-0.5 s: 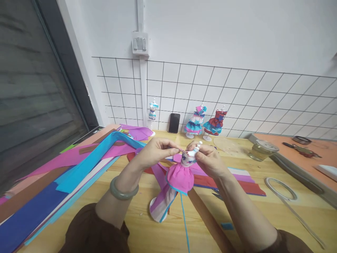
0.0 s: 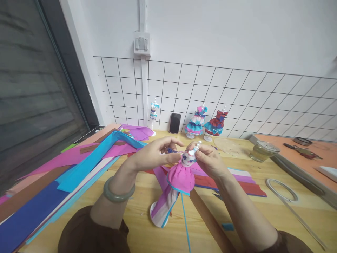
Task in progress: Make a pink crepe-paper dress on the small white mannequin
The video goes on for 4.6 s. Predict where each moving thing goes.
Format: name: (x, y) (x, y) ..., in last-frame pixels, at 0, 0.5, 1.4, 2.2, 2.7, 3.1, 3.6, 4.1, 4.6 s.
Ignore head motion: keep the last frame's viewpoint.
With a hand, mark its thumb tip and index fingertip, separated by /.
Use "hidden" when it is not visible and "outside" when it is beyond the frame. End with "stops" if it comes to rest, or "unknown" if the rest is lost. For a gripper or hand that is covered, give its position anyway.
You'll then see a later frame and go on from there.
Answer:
small white mannequin in pink skirt with striped train: (181, 177) (182, 179) (180, 186) (180, 173) (179, 171) (179, 174) (182, 176) (177, 171) (178, 171)
left hand: (184, 156)/(187, 148) (187, 151)/(188, 155) (188, 156)/(185, 162) (195, 162)/(187, 156) (182, 143)/(177, 140) (180, 141)/(178, 149) (197, 163)/(190, 148) (189, 156)/(184, 147) (188, 157)/(186, 145)
right hand: (195, 152)/(190, 152) (195, 153)/(190, 151) (204, 165)/(197, 164) (194, 143)/(186, 149) (196, 146)/(183, 150) (199, 144)/(186, 143) (200, 142)/(187, 141) (195, 147)/(196, 149) (194, 151)/(192, 157)

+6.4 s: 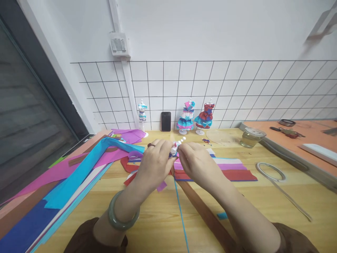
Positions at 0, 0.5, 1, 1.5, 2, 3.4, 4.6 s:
small white mannequin in pink skirt with striped train: (171, 158) (168, 163) (170, 162) (168, 162) (169, 162) (168, 171) (170, 168)
left hand: (173, 154)/(173, 152) (177, 155)/(172, 147) (175, 156)/(174, 149) (176, 155)/(171, 147) (172, 158)/(172, 152) (180, 154)/(171, 147) (174, 149)/(164, 140)
right hand: (181, 152)/(181, 160) (181, 149)/(184, 157) (181, 150)/(182, 157) (178, 149)/(181, 155) (178, 150)/(181, 158) (185, 143)/(186, 154) (192, 136)/(189, 146)

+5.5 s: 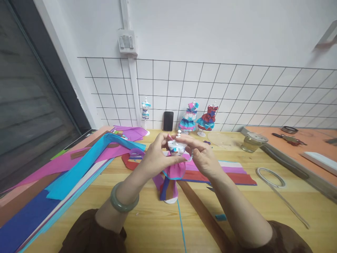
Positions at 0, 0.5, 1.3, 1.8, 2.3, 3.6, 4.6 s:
small white mannequin in pink skirt with striped train: (174, 169) (172, 171) (176, 168) (174, 163) (188, 153) (183, 155) (187, 153)
small crumpled scrap of tape and pink paper: (170, 138) (173, 144) (178, 147) (161, 134) (164, 137) (168, 141) (174, 146)
left hand: (185, 157)/(175, 140) (173, 141)/(174, 147) (180, 151)/(186, 148) (162, 134)/(164, 131) (168, 139)/(167, 137) (172, 145)/(172, 141) (179, 148)/(178, 146)
right hand: (193, 150)/(176, 140) (202, 148)/(179, 149) (183, 144)/(179, 140) (183, 142)/(181, 137) (201, 132)/(205, 126) (187, 138)/(193, 125) (205, 133)/(202, 122)

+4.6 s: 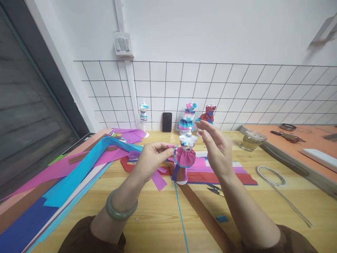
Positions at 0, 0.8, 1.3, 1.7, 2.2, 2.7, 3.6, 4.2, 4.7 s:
small crumpled scrap of tape and pink paper: (172, 148) (179, 153) (181, 149) (180, 150) (177, 150) (176, 152) (193, 173) outside outside
left hand: (178, 150)/(177, 149) (184, 158)/(189, 154) (181, 156)/(185, 147) (173, 148)/(177, 142) (170, 144)/(161, 122) (160, 136)/(145, 118) (192, 169)/(191, 161) (227, 252)/outside outside
right hand: (203, 134)/(199, 123) (187, 159)/(181, 158) (189, 154)/(183, 144) (188, 159)/(180, 156) (183, 154)/(178, 148) (184, 155)/(180, 157) (196, 169)/(199, 172) outside/(230, 252) outside

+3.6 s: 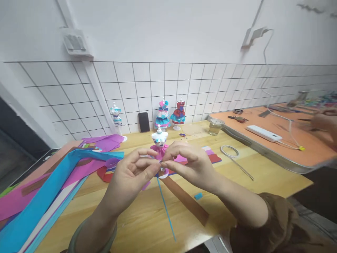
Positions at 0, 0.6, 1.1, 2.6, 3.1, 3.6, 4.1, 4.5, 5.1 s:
small crumpled scrap of tape and pink paper: (161, 167) (199, 223) (198, 243) hidden hidden hidden hidden hidden hidden
small blue paper piece: (199, 196) (199, 196) (199, 196) (199, 196) (199, 196) (199, 196) (199, 196) (201, 190) (209, 185)
left hand: (160, 164)/(160, 157) (197, 224)/(201, 229) (197, 249)/(192, 231) (145, 185)/(140, 180) (156, 151)/(144, 137) (163, 146)/(151, 129) (165, 148)/(154, 129) stops
right hand: (163, 163)/(166, 165) (209, 231)/(197, 222) (210, 245)/(205, 250) unknown

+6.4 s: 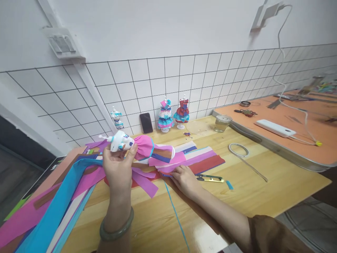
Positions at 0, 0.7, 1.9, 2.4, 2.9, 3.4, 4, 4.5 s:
small white mannequin in pink skirt with striped train: (141, 147) (130, 150) (129, 159) (144, 163) (137, 165) (136, 164) (138, 165) (138, 166)
pink crepe-paper sheet with blue edge: (171, 162) (171, 162) hidden (186, 181) (181, 202) (184, 176) (182, 178) (186, 177)
striped multicolour crepe-paper sheet: (191, 161) (189, 168) (186, 163) (186, 163) (186, 163) (192, 153) stops
left hand: (136, 144)/(121, 140) (123, 144)/(110, 138) (129, 148)/(109, 134) (143, 151)/(128, 134) (132, 152)/(116, 134) (132, 151)/(116, 134) (136, 154)/(121, 135) (136, 153)/(121, 135)
right hand: (171, 176)/(171, 178) (175, 161)/(176, 163) unknown

